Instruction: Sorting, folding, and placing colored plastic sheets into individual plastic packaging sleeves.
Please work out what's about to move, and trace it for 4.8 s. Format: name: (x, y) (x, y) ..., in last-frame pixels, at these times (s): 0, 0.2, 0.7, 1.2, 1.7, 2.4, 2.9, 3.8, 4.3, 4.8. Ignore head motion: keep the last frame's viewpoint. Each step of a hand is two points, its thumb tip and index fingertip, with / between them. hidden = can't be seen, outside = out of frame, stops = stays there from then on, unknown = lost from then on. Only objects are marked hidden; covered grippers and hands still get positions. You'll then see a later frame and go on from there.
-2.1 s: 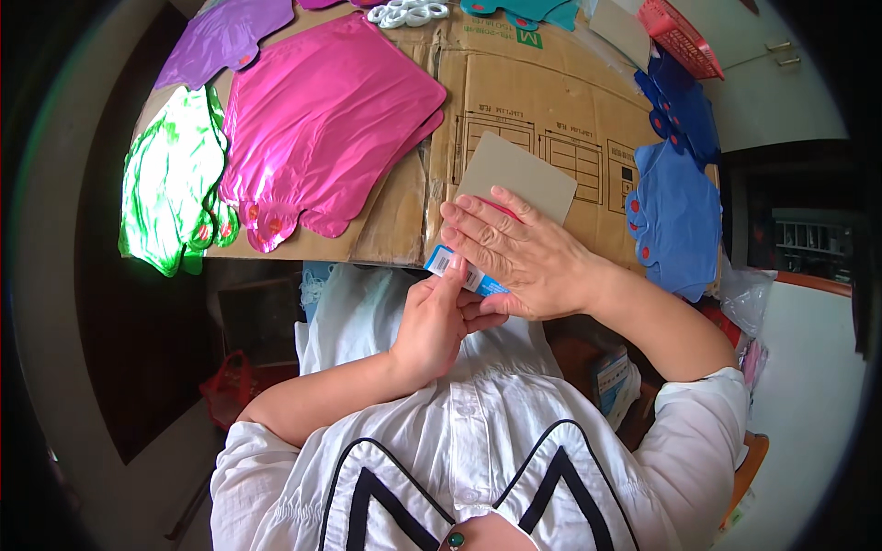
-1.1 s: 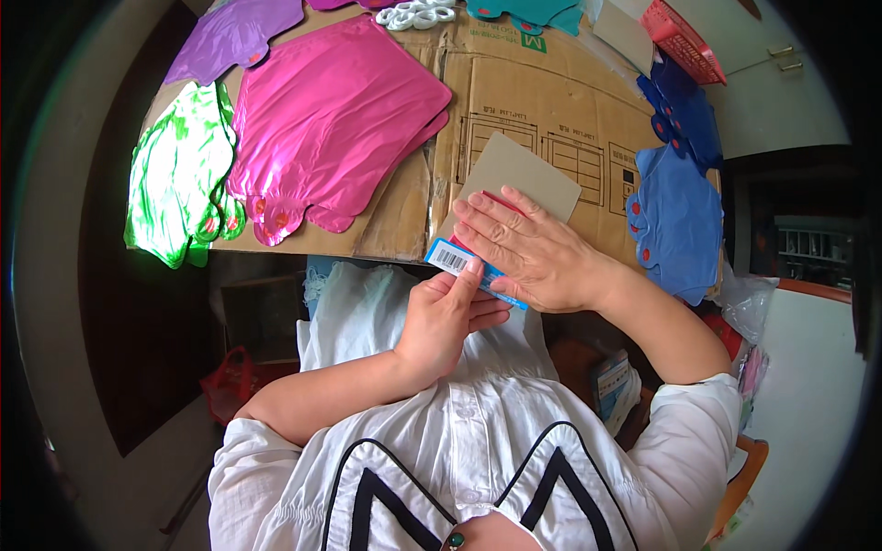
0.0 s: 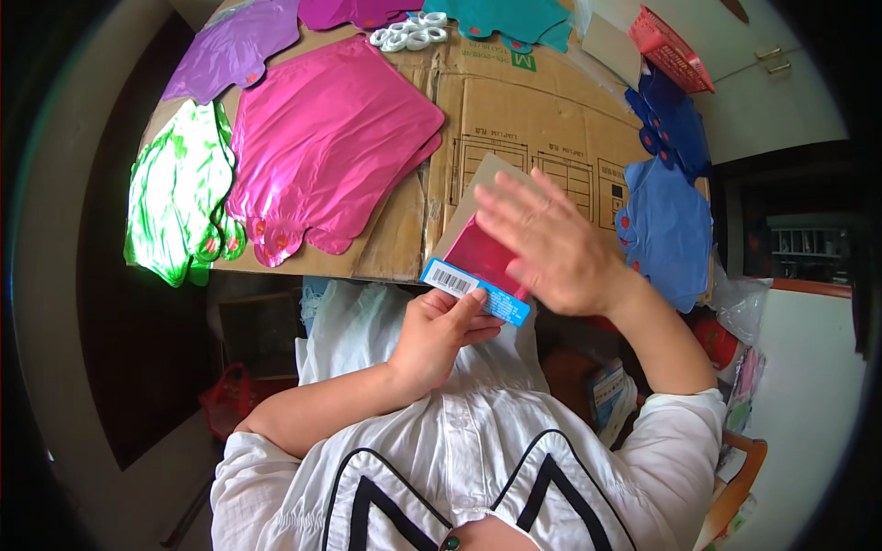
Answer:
cardboard backing card with blue barcode flap and folded pink foil sheet: (493, 245) (498, 245) (495, 244) (497, 246) (495, 242) (489, 262) (498, 303) (482, 263) (484, 253) (481, 255)
small white ribbon coil: hidden hidden hidden hidden hidden (469, 68) (533, 315) hidden hidden hidden
left hand: (480, 289)/(494, 294) (476, 291)/(493, 297) (469, 274)/(492, 288) (472, 272)/(493, 290) (476, 288)/(492, 291) (463, 309)/(482, 307) (458, 333)/(472, 334) (458, 303)/(472, 304) (452, 297)/(470, 294) (455, 289)/(474, 290)
right hand: (511, 269)/(482, 209) (486, 299)/(459, 227) (477, 303)/(447, 233) (487, 303)/(460, 242) (489, 288)/(465, 248) (485, 76)/(480, 74) (546, 314)/(548, 308) (480, 282)/(475, 270) (461, 308)/(427, 251) (537, 190)/(508, 132)

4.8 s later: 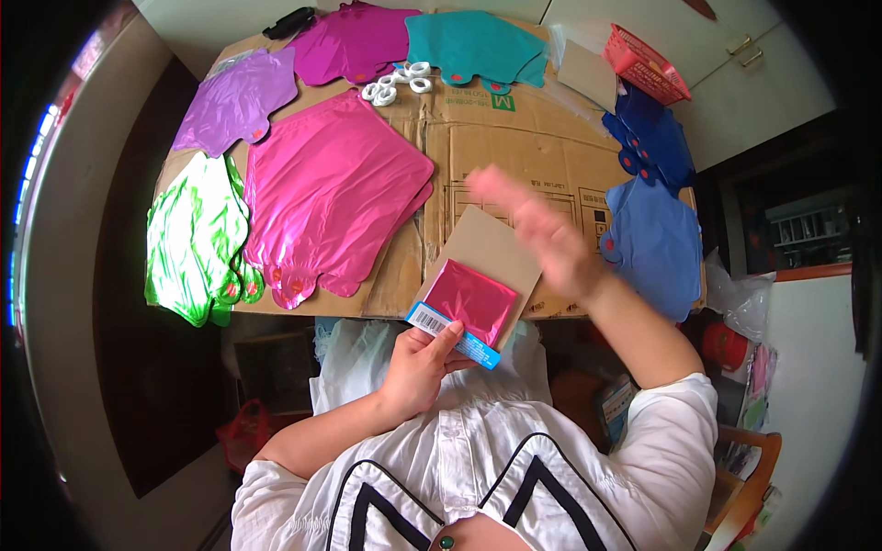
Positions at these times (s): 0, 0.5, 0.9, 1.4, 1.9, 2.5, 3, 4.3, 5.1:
cardboard backing card with blue barcode flap and folded pink foil sheet: (477, 289) (449, 258) (451, 225) (452, 222) (449, 221) (449, 222) (394, 247) (537, 328) (529, 323)
clear plastic packaging sleeve: hidden hidden hidden hidden (553, 67) (555, 63) (549, 164) (494, 192) (488, 215)
left hand: (455, 322)/(473, 322) (418, 296)/(435, 304) (423, 268)/(440, 273) (416, 262)/(430, 255) (413, 260)/(425, 260) (417, 264)/(433, 260) (370, 302)/(382, 304) (501, 268)/(495, 250) (479, 278)/(487, 267)
right hand: (517, 229)/(489, 177) (608, 94)/(607, 96) (551, 41)/(560, 44) (559, 38)/(564, 39) (549, 31)/(550, 36) (566, 17)/(564, 20) (492, 107)/(503, 116) (562, 359)/(564, 355) (558, 350)/(559, 349)

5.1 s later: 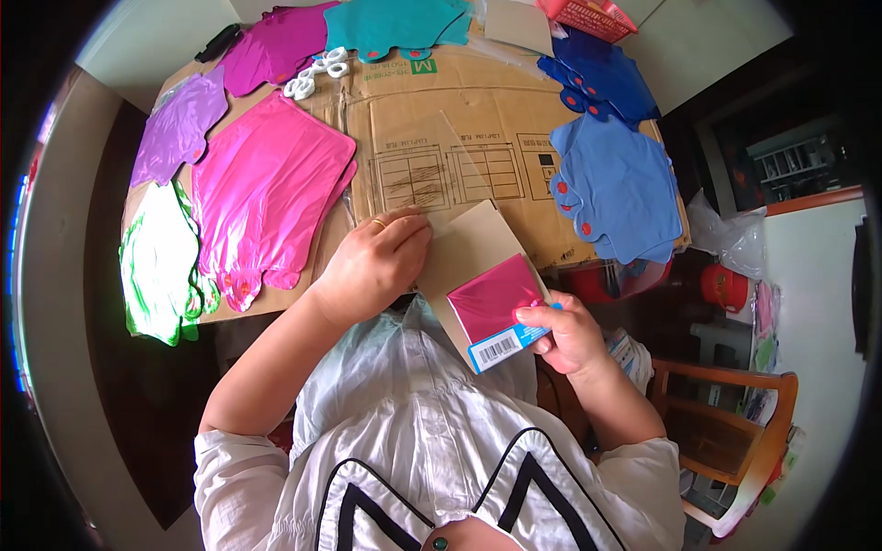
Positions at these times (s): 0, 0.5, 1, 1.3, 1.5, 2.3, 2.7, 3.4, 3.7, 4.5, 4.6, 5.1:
cardboard backing card with blue barcode flap and folded pink foil sheet: (485, 285) (450, 283) (429, 284) (431, 283) (431, 282) (424, 280) (416, 273) (416, 271) (414, 272) (412, 270) (416, 274) (419, 278)
clear plastic packaging sleeve: (416, 179) (426, 206) (408, 216) (410, 211) (410, 211) (410, 234) (405, 232) (404, 236) (406, 234) (404, 234) (409, 236) (412, 237)
left hand: (420, 246)/(424, 233) (401, 276)/(409, 264) (387, 292)/(393, 279) (414, 274)/(414, 264) (416, 267)/(415, 255) (383, 329)/(389, 320) (402, 302)/(419, 298) (407, 305)/(423, 297) (414, 311)/(423, 298) (411, 317)/(423, 309) (407, 320)/(420, 313) (406, 329)/(415, 312)
right hand: (522, 310)/(524, 309) (480, 316)/(478, 311) (453, 315)/(453, 303) (453, 314)/(454, 300) (451, 316)/(454, 300) (452, 307)/(450, 302) (465, 310)/(460, 308) (462, 311)/(453, 317) (467, 308)/(453, 318) (460, 303)/(453, 310) (458, 313)/(454, 317) (458, 312)/(454, 316)

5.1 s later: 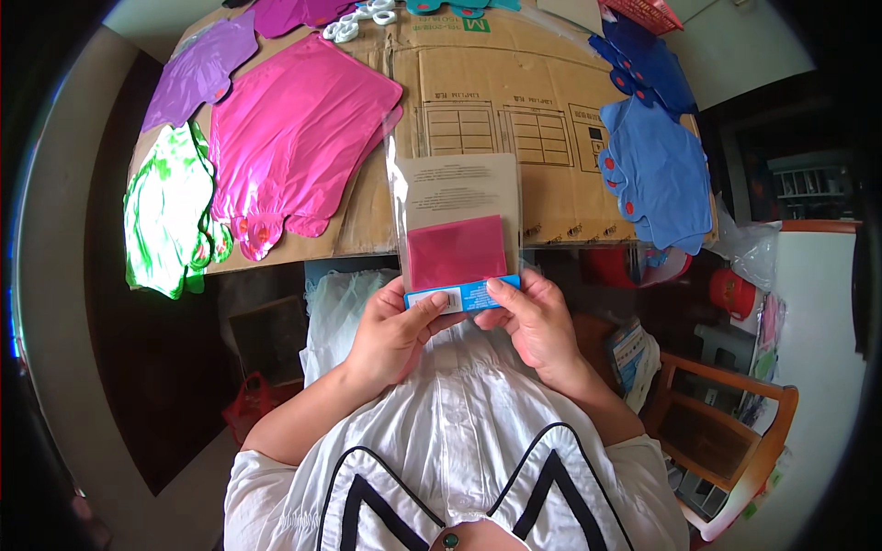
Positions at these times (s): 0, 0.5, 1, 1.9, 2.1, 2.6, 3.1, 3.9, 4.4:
cardboard backing card with blue barcode flap and folded pink foil sheet: (458, 237) (463, 235) (469, 229) (458, 215) (459, 211) (459, 212) (461, 208) (480, 196) (469, 219)
clear plastic packaging sleeve: (455, 193) (465, 201) (470, 218) (460, 211) (459, 207) (460, 210) (460, 204) (480, 194) (469, 218)
left hand: (441, 290)/(451, 273) (439, 286)/(445, 287) (432, 278)/(443, 277) (432, 277)/(439, 269) (432, 276)/(438, 267) (424, 289)/(403, 285) (476, 261)/(487, 232) (479, 270)/(497, 244) (450, 289)/(461, 284)
right hand: (497, 277)/(489, 281) (498, 283)/(489, 287) (499, 278)/(491, 288) (498, 270)/(481, 272) (499, 267)/(482, 269) (508, 266)/(491, 268) (513, 264)/(496, 265) (517, 253)/(502, 264) (515, 281)/(506, 280)

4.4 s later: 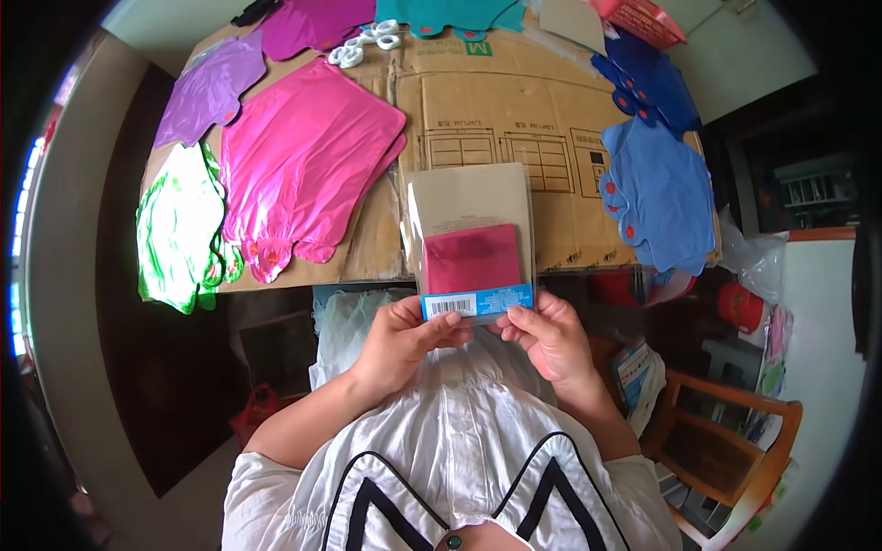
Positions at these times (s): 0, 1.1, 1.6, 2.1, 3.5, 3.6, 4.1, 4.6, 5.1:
cardboard backing card with blue barcode flap and folded pink foil sheet: (471, 245) (468, 241) (470, 235) (469, 230) (469, 230) (470, 233) (486, 235) (464, 211) (473, 210)
clear plastic packaging sleeve: (471, 244) (468, 241) (470, 235) (469, 230) (469, 230) (470, 233) (486, 235) (464, 211) (473, 210)
left hand: (452, 313)/(463, 308) (422, 189)/(415, 170) (453, 162)/(455, 160) (445, 153)/(451, 147) (467, 222)/(471, 217) (466, 232)/(470, 222) (481, 235)/(484, 217) (454, 199)/(462, 197) (391, 159)/(458, 164)
right hand: (516, 306)/(507, 305) (502, 302)/(489, 297) (503, 299)/(491, 295) (509, 294)/(499, 294) (491, 301)/(482, 279) (501, 301)/(491, 279) (496, 319)/(476, 295) (500, 301)/(481, 289) (494, 292)/(482, 278)

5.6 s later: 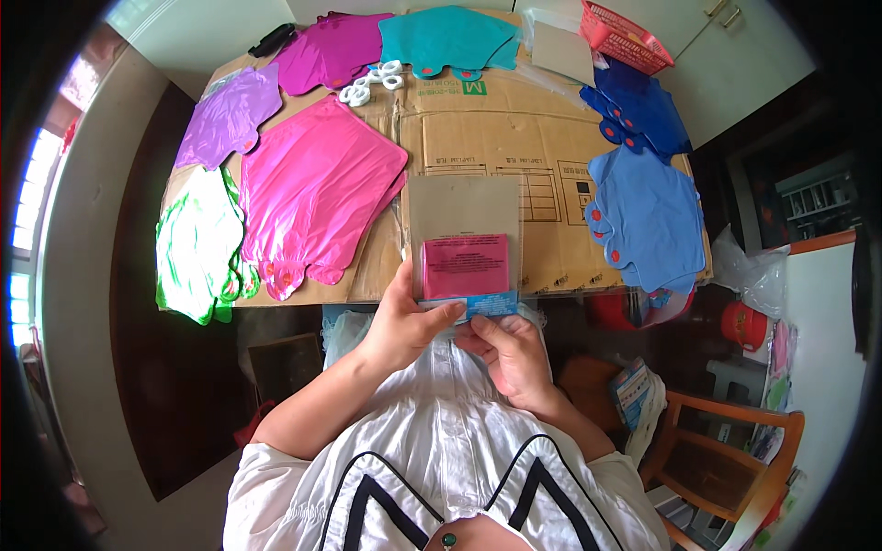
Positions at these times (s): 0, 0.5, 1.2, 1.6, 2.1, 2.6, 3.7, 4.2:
cardboard backing card with blue barcode flap and folded pink foil sheet: (466, 249) (463, 243) (463, 239) (467, 247) (461, 245) (453, 237) stops
clear plastic packaging sleeve: (466, 249) (463, 243) (463, 239) (467, 247) (461, 245) (453, 237) stops
left hand: (465, 305)/(446, 250) (477, 241)/(460, 174) (491, 274)/(463, 204) (426, 298)/(403, 242) (433, 318)/(411, 236) (495, 294)/(507, 234) (464, 299)/(466, 281) (467, 291)/(472, 279)
right hand: (479, 317)/(471, 310) (479, 306)/(471, 307) (483, 306)/(477, 309) (493, 306)/(484, 309) (481, 311)/(470, 315) (472, 311)/(459, 310) (535, 96)/(538, 96) (556, 339)/(562, 332)

